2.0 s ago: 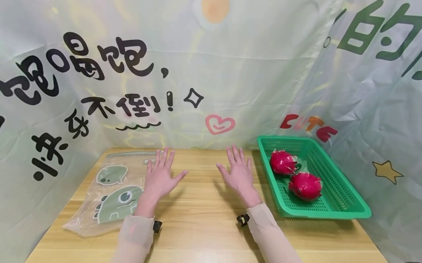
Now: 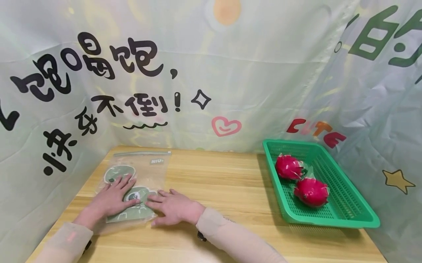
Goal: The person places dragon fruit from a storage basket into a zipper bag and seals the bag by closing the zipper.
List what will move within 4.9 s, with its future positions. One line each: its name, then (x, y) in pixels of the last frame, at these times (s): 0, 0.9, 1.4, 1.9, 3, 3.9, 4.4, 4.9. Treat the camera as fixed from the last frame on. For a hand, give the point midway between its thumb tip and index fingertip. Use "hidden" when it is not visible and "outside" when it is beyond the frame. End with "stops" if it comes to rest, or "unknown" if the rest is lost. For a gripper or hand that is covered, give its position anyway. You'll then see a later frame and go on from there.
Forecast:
clear zipper bag with green dinosaur print: (131, 190) (139, 196) (141, 195) (143, 193) (168, 189) (183, 188) (192, 167) (195, 162)
left hand: (140, 190) (127, 182) (128, 182) (131, 172) (159, 167) (176, 165) (183, 151) (214, 154)
right hand: (149, 215) (164, 223) (167, 223) (170, 220) (214, 159) (233, 157) (239, 156) (229, 160)

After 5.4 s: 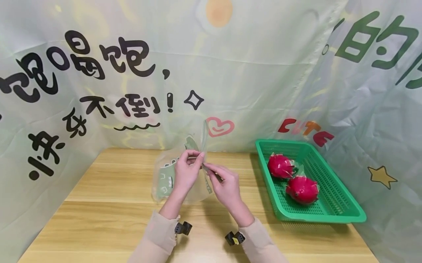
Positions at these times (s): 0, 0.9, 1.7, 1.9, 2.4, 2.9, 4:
clear zipper bag with green dinosaur print: (181, 167) (189, 172) (193, 173) (193, 173) (198, 172) (198, 169) (197, 167)
left hand: (205, 154) (210, 160) (218, 166) (218, 167) (202, 161) (179, 154) (183, 151)
right hand: (210, 167) (216, 161) (220, 163) (221, 163) (230, 160) (239, 159) (234, 159)

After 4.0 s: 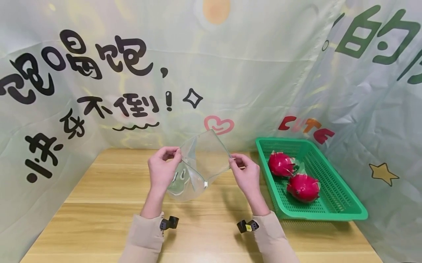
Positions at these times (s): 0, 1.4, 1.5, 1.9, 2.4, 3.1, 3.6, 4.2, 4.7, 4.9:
pink dragon fruit: (303, 187) (303, 187) (303, 187) (303, 187) (303, 187) (301, 186) (301, 186) (303, 186) (305, 182) (307, 179)
right hand: (234, 158) (295, 165) (299, 166) (308, 169) (305, 172) (301, 178) (301, 180) (304, 179) (311, 176) (314, 175)

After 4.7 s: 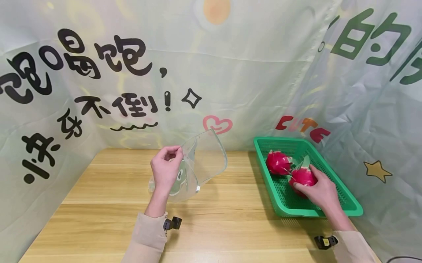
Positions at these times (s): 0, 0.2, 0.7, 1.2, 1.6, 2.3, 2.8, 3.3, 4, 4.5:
clear zipper bag with green dinosaur print: (193, 165) (194, 165) (193, 165) (194, 166) (194, 165) (195, 166) (193, 168) (187, 174) stops
pink dragon fruit: (303, 180) (305, 177) (307, 169) (297, 161) (282, 156) (252, 162) (233, 171) (222, 181) (223, 191) (224, 193)
left hand: (184, 150) (184, 149) (184, 150) (184, 150) (185, 150) (188, 151) stops
right hand: (308, 175) (311, 173) (314, 167) (305, 160) (289, 157) (257, 162) (238, 172) (225, 180) (225, 191) (226, 193)

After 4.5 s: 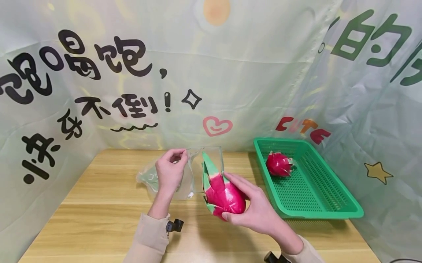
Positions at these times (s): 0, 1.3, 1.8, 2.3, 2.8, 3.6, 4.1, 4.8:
pink dragon fruit: (224, 194) (218, 175) (220, 173) (223, 171) (219, 169) (214, 172) (213, 175) (210, 180)
left hand: (190, 152) (205, 161) (204, 161) (205, 161) (204, 160) (201, 159) (208, 161) (205, 166)
right hand: (225, 194) (222, 167) (227, 164) (234, 161) (229, 161) (216, 166) (212, 170) (208, 177)

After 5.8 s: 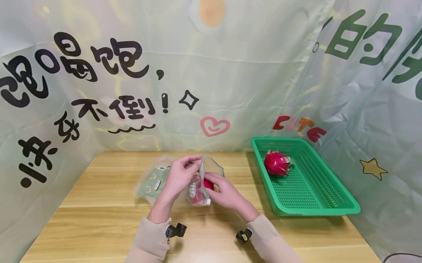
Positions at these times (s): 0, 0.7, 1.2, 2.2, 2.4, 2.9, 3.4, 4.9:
clear zipper bag with green dinosaur print: (181, 181) (184, 181) (188, 180) (202, 161) (200, 163) stops
pink dragon fruit: (201, 188) (201, 187) (200, 187) (193, 184) (190, 189) (189, 194) (191, 193) (189, 190)
left hand: (206, 161) (204, 159) (199, 158) (179, 131) (178, 129) (182, 140) (187, 142) (184, 145)
right hand: (205, 182) (228, 180) (228, 180) (230, 128) (229, 125) (229, 137) (234, 139) (277, 143)

